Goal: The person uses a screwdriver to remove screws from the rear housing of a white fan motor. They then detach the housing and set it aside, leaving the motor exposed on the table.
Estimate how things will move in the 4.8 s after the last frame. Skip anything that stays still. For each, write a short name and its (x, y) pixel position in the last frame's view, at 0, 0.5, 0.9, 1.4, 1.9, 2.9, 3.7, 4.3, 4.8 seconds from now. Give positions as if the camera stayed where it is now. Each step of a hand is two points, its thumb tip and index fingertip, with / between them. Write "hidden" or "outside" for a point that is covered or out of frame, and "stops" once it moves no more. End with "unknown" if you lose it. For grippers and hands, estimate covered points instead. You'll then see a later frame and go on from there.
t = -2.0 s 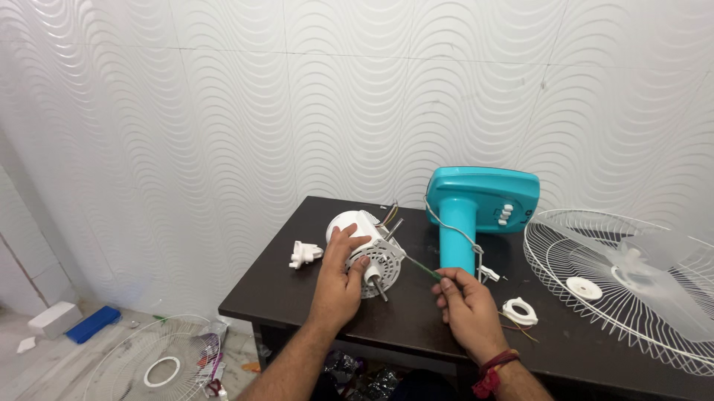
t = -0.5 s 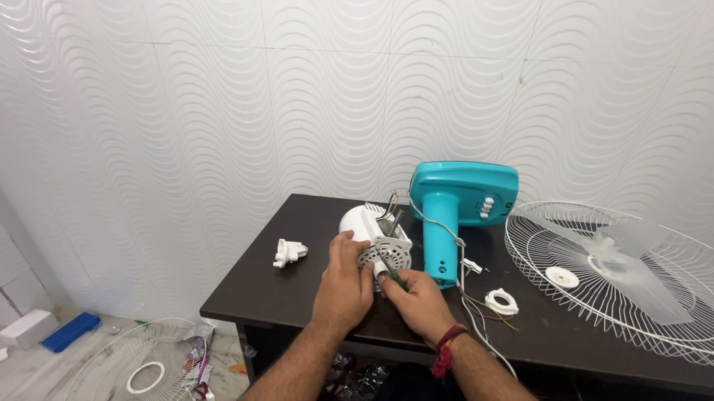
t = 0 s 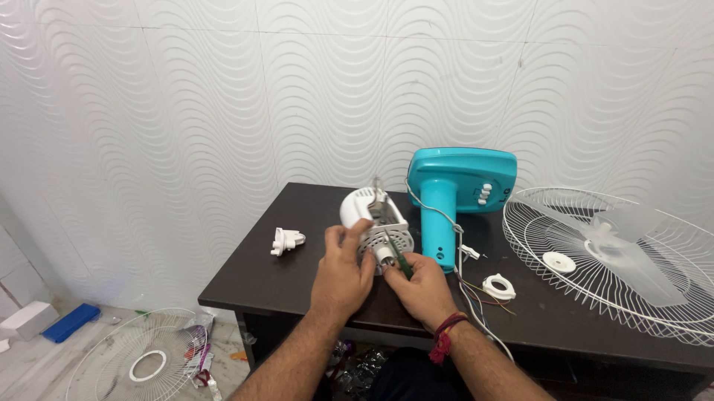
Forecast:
green-handled screwdriver: (402, 262) (413, 251) (418, 252) (423, 251) (413, 274) (408, 275) (416, 276) stops
left hand: (370, 252)/(366, 222) (374, 260)/(351, 253) (369, 256)/(334, 213) (377, 267)/(352, 261) (378, 264)/(357, 253) (376, 255)/(360, 261) stops
right hand: (385, 268)/(387, 278) (398, 252)/(398, 267) (402, 256)/(405, 266) (403, 251)/(406, 256) (414, 277)/(408, 286) (413, 276)/(408, 285) (411, 271)/(424, 276) (414, 268)/(424, 273) (413, 276)/(424, 269)

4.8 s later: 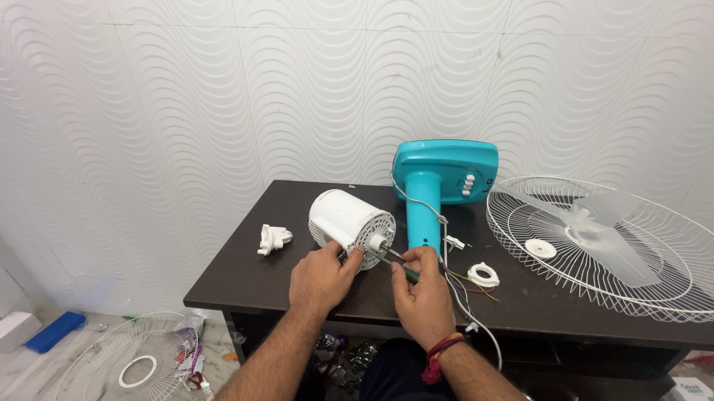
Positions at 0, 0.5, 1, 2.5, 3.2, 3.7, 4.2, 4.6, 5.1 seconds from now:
right hand: (396, 267)/(407, 260) (405, 254)/(407, 253) (396, 263)/(398, 259) (392, 264)/(397, 261) (391, 270)/(391, 268) (401, 274)/(406, 269) (404, 289)/(397, 281) (373, 265)/(373, 252) (371, 268)/(373, 253)

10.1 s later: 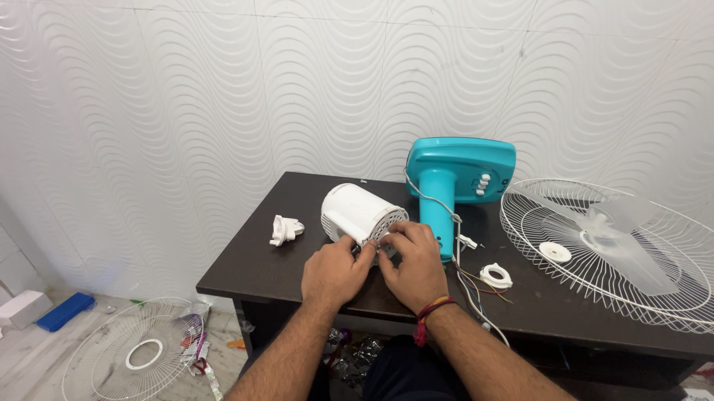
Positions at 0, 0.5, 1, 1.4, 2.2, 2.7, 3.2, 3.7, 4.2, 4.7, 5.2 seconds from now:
green-handled screwdriver: hidden hidden hidden hidden (416, 271) (416, 271) (416, 271) (416, 271) (408, 272) (403, 235) (402, 256)
left hand: (373, 244)/(355, 256) (372, 244)/(354, 255) (372, 243)/(354, 256) (372, 243)/(355, 254) (373, 248)/(354, 253) (373, 247)/(354, 254) (371, 248)/(357, 253) (357, 252)/(342, 210) (359, 239)/(357, 212) (360, 240)/(363, 211) (361, 241)/(363, 211)
right hand: (383, 254)/(384, 244) (382, 254)/(382, 246) (382, 254)/(382, 245) (383, 254)/(383, 245) (438, 239)/(438, 246) (495, 271)/(499, 270) (433, 237)/(433, 238) (390, 247)/(385, 256) (413, 274)/(413, 268) (408, 245)/(413, 240) (398, 255)/(395, 251)

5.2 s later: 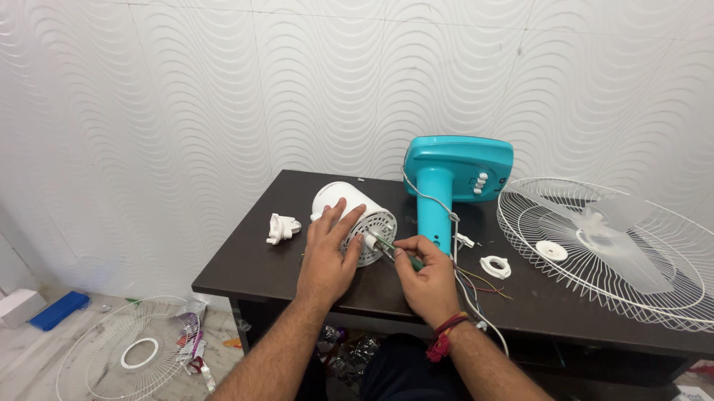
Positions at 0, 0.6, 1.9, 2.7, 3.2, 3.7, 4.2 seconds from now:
green-handled screwdriver: (402, 254) (394, 252) (386, 250) (383, 243) (392, 246) (383, 242) (390, 245)
right hand: (398, 252)/(395, 249) (391, 253)/(391, 246) (380, 253)/(391, 258) (382, 248)/(397, 258) (401, 234)/(386, 260) (383, 245)/(389, 253) (396, 238)/(387, 253)

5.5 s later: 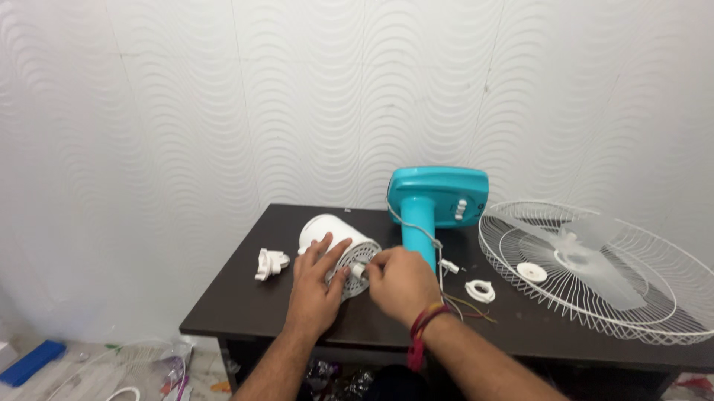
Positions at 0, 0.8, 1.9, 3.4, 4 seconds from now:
green-handled screwdriver: (367, 265) (368, 265) (372, 266) (386, 291) (386, 291)
right hand: (370, 266)/(371, 267) (374, 268)/(376, 267) (377, 260)/(381, 267) (382, 256)/(381, 253) (360, 264)/(365, 267)

